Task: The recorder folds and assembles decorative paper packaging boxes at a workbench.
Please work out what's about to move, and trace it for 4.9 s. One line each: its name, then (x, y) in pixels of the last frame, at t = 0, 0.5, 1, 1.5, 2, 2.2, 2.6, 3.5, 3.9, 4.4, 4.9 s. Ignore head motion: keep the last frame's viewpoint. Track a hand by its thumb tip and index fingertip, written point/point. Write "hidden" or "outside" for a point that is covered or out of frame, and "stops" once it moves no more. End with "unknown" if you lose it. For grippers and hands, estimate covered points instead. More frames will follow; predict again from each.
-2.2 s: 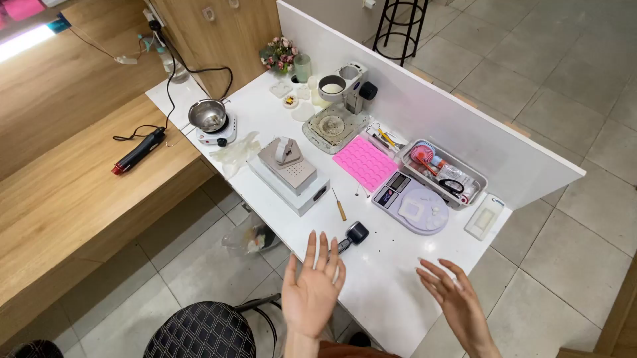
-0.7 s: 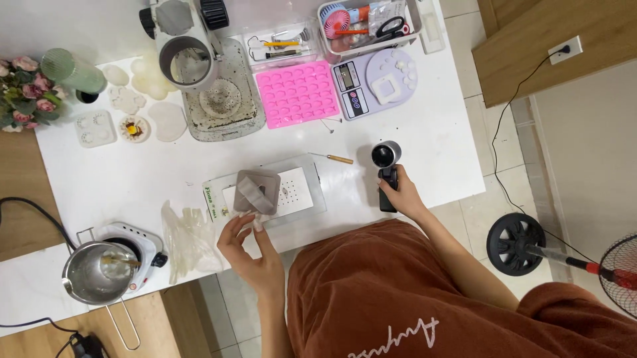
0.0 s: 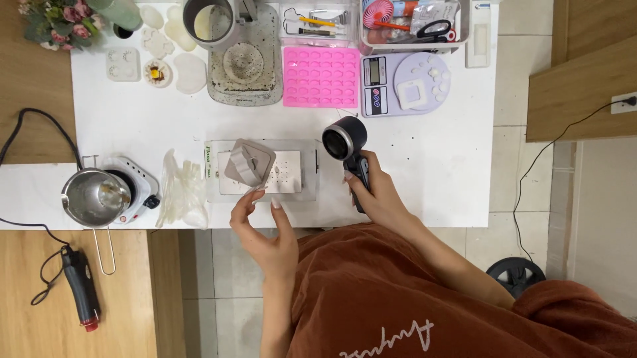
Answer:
dark handheld fan: (350, 157) (331, 158) (299, 157) (295, 156) (287, 155) (284, 152) (284, 151) stops
grey square mold with upright piece: (250, 163) (250, 163) (250, 163) (265, 155) (253, 158) stops
left hand: (277, 203)/(256, 194) (240, 196)/(217, 183) (259, 188)/(218, 147) (266, 187)/(235, 124) (253, 184)/(221, 124) (264, 175)/(211, 127) (258, 176)/(222, 123) (262, 176)/(232, 133) (258, 177)/(238, 133) (260, 177)/(243, 133) (260, 178)/(239, 124)
right hand: (349, 176)/(353, 157) (325, 179)/(336, 161) (293, 179)/(309, 165) (292, 178)/(308, 162) (286, 178)/(300, 162) (283, 175)/(299, 161) (282, 174)/(297, 160) (277, 175)/(298, 158) stops

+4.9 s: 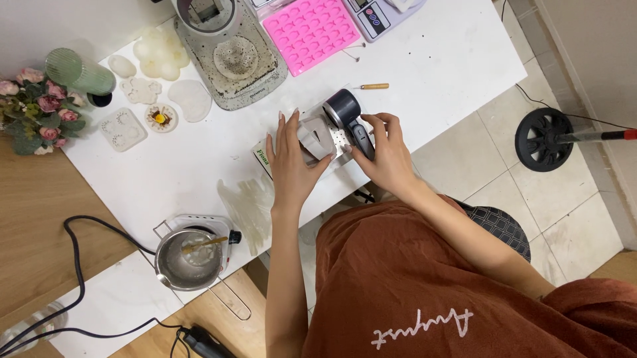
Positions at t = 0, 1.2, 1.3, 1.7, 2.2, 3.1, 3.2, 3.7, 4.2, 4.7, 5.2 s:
dark handheld fan: (348, 117) (350, 120) (350, 120) (352, 121) (353, 119) (356, 121) (356, 121) (366, 130) (366, 130) (366, 130) hidden
grey square mold with upright piece: (315, 140) (317, 142) (317, 141) (316, 142) (319, 142) (316, 145) (315, 145) (319, 158) (319, 158) (319, 158) hidden
left hand: (333, 156)/(294, 112) (336, 154)/(302, 114) (335, 155)/(302, 116) (336, 156)/(303, 115) (340, 158)/(302, 112) (339, 174)/(290, 125) (339, 176)/(289, 126) (306, 196)/(266, 172) (292, 262)/(295, 252) outside/(291, 350) outside
right hand: (351, 149)/(366, 115) (351, 149)/(367, 115) (351, 149)/(367, 116) (351, 150)/(368, 117) (352, 147)/(371, 113) (353, 159)/(373, 115) (353, 158)/(374, 115) (406, 120)/(415, 93) (428, 112)/(423, 98) (324, 270)/(302, 265) outside

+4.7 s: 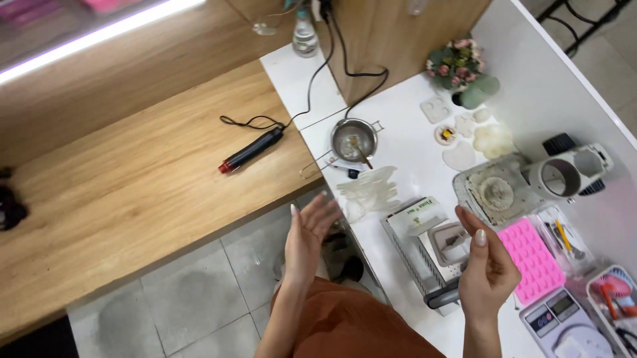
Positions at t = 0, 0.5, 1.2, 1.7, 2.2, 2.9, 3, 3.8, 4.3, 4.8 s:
left hand: (298, 208)/(330, 207) (115, 243)/(148, 198) outside/(26, 255) outside/(9, 329) outside outside outside outside outside outside
right hand: (478, 233)/(472, 217) (177, 238)/(183, 201) outside outside outside outside (5, 228)/(10, 229) outside/(8, 238) outside outside

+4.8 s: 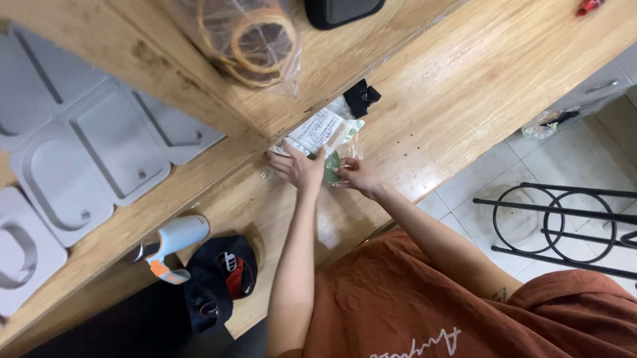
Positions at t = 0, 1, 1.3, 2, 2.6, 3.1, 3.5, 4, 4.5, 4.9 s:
green and white cross-shaped box blanks: (333, 167) (341, 170) (344, 188) (373, 210) (386, 228) (391, 227) (392, 225) (387, 223) (374, 214) (378, 198)
left hand: (323, 146)/(279, 139) (356, 173)/(310, 140) (373, 190)/(309, 148) (404, 232)/(362, 149) (401, 263)/(375, 164) (394, 262)/(373, 164) (392, 260)/(369, 163) (389, 253)/(366, 162) (372, 223)/(345, 158) (401, 214)/(356, 156)
right hand: (336, 169)/(334, 167) (390, 207)/(394, 195) (371, 230)/(375, 217) (390, 240)/(415, 177) (395, 243)/(400, 206) (401, 242)/(407, 204) (401, 241)/(406, 201) (399, 231)/(401, 191) (410, 196)/(414, 161) (395, 198)/(389, 187)

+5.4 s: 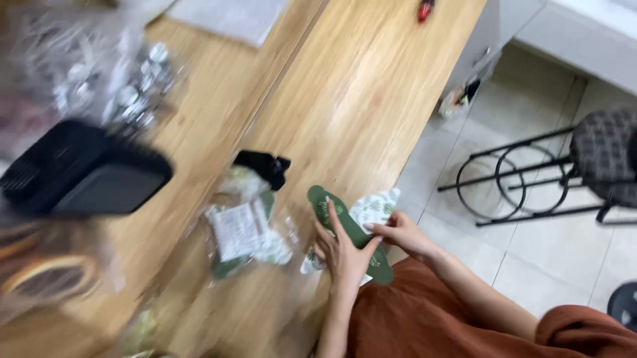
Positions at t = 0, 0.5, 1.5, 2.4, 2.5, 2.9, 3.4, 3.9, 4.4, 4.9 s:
clear plastic bag of box blanks with label: (240, 234) (240, 234) (224, 218) (232, 244) (227, 246) (222, 251) (222, 247) (221, 246) (218, 232) (216, 234)
green and white cross-shaped box blanks: (350, 232) (384, 66) (368, 55) stops
green and white cross-shaped box blank: hidden hidden hidden (257, 194) (256, 194) (254, 197) (259, 206) (261, 209) (251, 207) (270, 218)
left hand: (381, 239)/(326, 201) (399, 161)/(361, 149) (280, 206)/(279, 190) (266, 200)/(249, 183) (265, 200)/(249, 184) (261, 202)/(242, 188) (260, 225)/(245, 191) (253, 232)/(251, 204) (260, 262)/(222, 261) (261, 270)/(229, 260)
right hand: (370, 224)/(370, 222) (402, 66)/(401, 65) (315, 163)/(307, 161) (309, 212)/(306, 209) (308, 211)/(306, 208) (299, 205)/(295, 202) (261, 195)/(259, 198) (275, 191)/(270, 194) (257, 208)/(253, 211) (284, 201)/(283, 204)

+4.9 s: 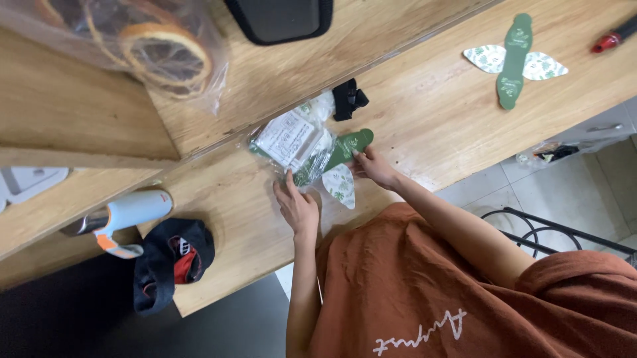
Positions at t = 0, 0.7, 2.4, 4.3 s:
clear plastic bag of box blanks with label: (290, 141) (296, 151) (439, 126) hidden
green and white cross-shaped box blank: (332, 158) (354, 180) (589, 158) (539, 78)
left hand: (304, 194)/(287, 169) (325, 204)/(338, 165) (636, 202)/outside (515, 168)/(502, 149)
right hand: (354, 151)/(350, 154) (377, 177)/(375, 176) (582, 204)/(599, 192) (553, 82)/(549, 80)

